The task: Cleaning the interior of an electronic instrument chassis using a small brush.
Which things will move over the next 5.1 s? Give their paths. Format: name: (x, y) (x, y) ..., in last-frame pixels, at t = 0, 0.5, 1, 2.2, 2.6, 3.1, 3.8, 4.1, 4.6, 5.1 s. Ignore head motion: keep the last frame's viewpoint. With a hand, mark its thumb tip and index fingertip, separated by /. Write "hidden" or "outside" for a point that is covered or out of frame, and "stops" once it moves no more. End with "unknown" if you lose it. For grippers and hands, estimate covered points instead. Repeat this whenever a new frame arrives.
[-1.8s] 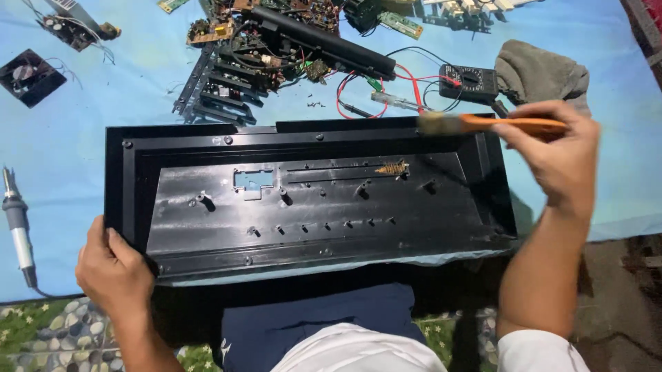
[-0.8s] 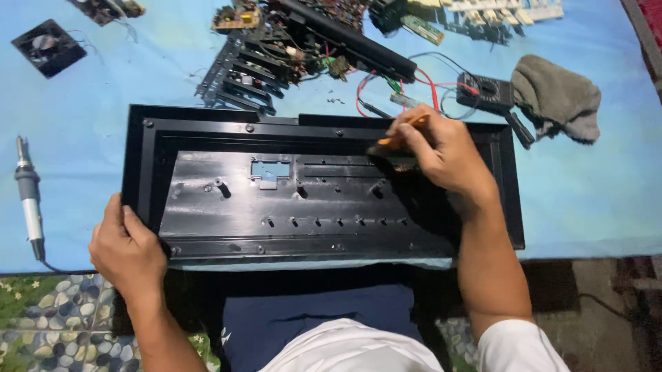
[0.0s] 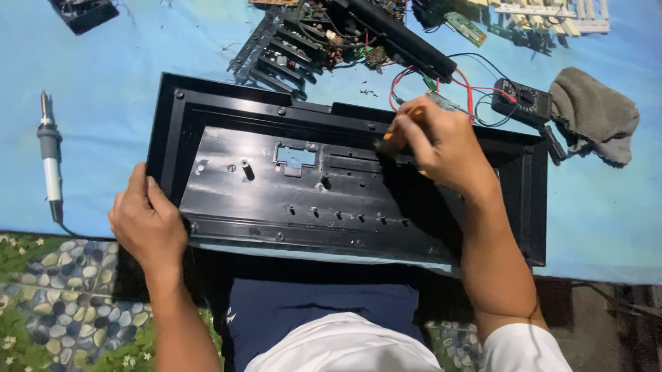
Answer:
small orange-handled paintbrush: (397, 131) (343, 129) (325, 139) (174, 137) (155, 133) (183, 98) (210, 69) (216, 76) (196, 79) (228, 87)
left hand: (151, 185)/(144, 164) (148, 181)/(144, 164) (143, 180)/(139, 163) (115, 173)/(119, 157) (115, 166)/(122, 159) (108, 162)/(118, 155) (89, 156)/(102, 152) (90, 154)/(103, 150) (87, 151)/(100, 149) (81, 148)/(94, 145)
right hand: (403, 122)/(399, 121) (342, 119)/(339, 118) (322, 135)/(320, 134) (159, 135)/(160, 126) (142, 116)/(145, 112) (170, 88)/(170, 74) (197, 65)/(202, 54) (209, 65)/(213, 56) (191, 71)/(196, 57) (223, 85)/(229, 77)

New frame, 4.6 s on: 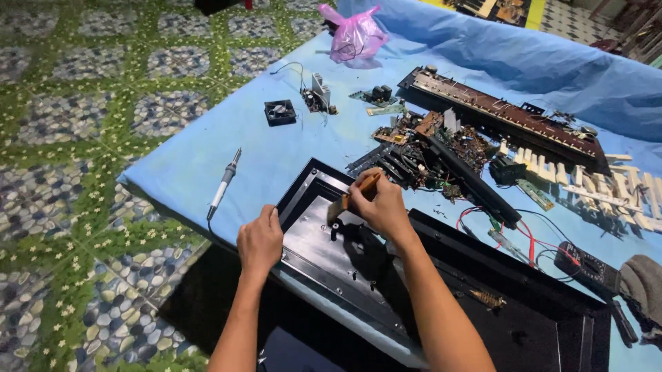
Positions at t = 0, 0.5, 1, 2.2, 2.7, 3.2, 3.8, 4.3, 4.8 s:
small orange-handled paintbrush: (353, 195) (367, 205) (375, 200) (371, 216) (348, 236) (361, 223) (361, 224) (357, 240) (363, 224)
right hand: (353, 191)/(359, 185) (365, 203)/(370, 201) (369, 198)/(374, 199) (369, 215)/(371, 214) (343, 236)/(346, 244) (351, 222)/(358, 232) (356, 232)/(359, 235) (351, 243)/(350, 252) (354, 226)/(358, 229)

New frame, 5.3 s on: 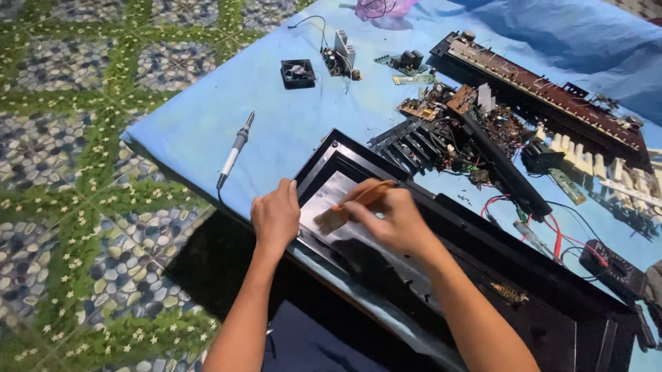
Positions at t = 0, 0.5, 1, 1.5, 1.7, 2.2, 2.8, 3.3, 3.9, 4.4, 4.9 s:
small orange-handled paintbrush: (354, 204) (351, 171) (368, 157) (379, 167) (382, 170) (411, 189) (426, 195) (440, 199) (410, 216) (365, 227) (371, 222)
right hand: (344, 207)/(347, 215) (343, 169)/(352, 170) (356, 158)/(365, 155) (372, 176)/(379, 171) (372, 173)/(381, 169) (404, 188)/(413, 190) (417, 193)/(427, 197) (429, 195)/(438, 203) (398, 206)/(404, 216) (357, 225)/(358, 223) (364, 218)/(366, 232)

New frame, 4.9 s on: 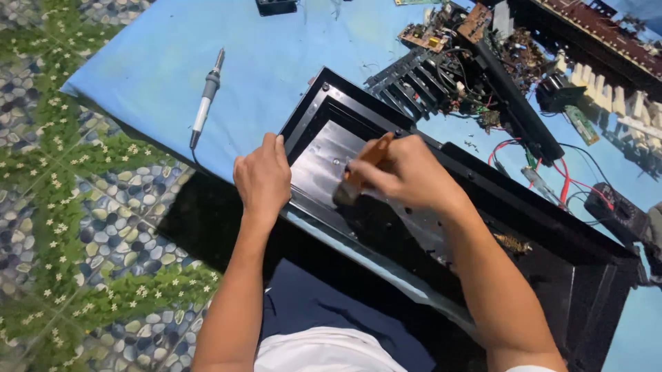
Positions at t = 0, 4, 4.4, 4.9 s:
small orange-handled paintbrush: (364, 167) hidden (660, 236) (578, 233)
left hand: (279, 138)/(276, 151) (269, 129)/(266, 145) (265, 132)/(261, 138) (263, 138)/(260, 142)
right hand: (356, 164)/(358, 179) outside outside (583, 223)/(587, 221)

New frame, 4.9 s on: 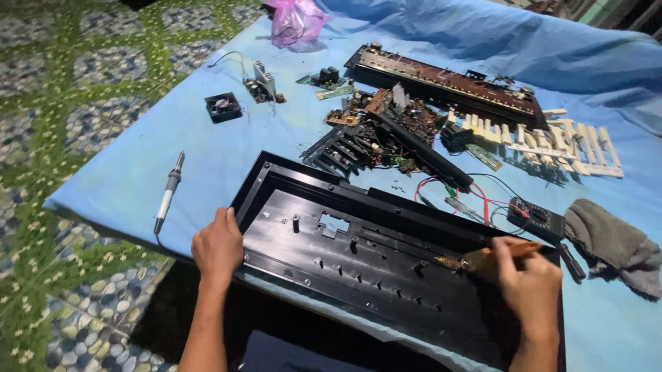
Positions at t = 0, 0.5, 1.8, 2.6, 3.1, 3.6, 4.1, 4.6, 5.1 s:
small orange-handled paintbrush: (501, 255) (513, 245) (558, 268) (519, 263) (459, 243) (453, 241) (414, 234) (395, 225) (369, 229)
left hand: (230, 214)/(228, 219) (237, 214)/(234, 225) (239, 218)/(234, 223) (236, 224)/(232, 229) (238, 227)/(233, 231) (238, 230)/(234, 239) (238, 231)/(235, 242) stops
right hand: (501, 246)/(505, 244) (508, 231)/(515, 253) (551, 257)/(565, 276) (508, 265)/(517, 263) (452, 243)/(454, 243) (444, 239)/(449, 242) (422, 247)/(413, 227) (383, 226)/(391, 229) (372, 236)/(370, 225)

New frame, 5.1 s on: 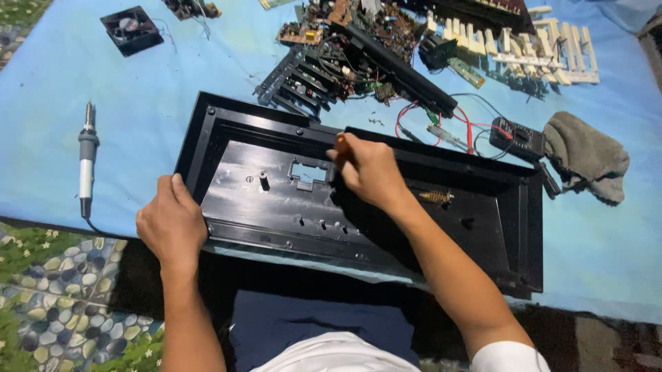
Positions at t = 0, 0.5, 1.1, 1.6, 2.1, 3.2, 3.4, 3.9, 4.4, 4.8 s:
small orange-handled paintbrush: (339, 153) (353, 144) (340, 152) (451, 163) (540, 221) (550, 246) (502, 251) (523, 246) (514, 242) (507, 242)
left hand: (175, 178)/(177, 192) (175, 180)/(180, 195) (178, 181)/(180, 193) (182, 182)/(182, 196) (189, 182)/(184, 192) stops
right hand: (344, 160)/(340, 148) (343, 142)/(351, 149) (324, 153)/(336, 158) (432, 159)/(429, 163) (534, 220)/(528, 224) (544, 235)/(549, 242) (488, 242)/(489, 249) (512, 236)/(511, 246) (501, 237)/(502, 253) (485, 234)/(491, 246)

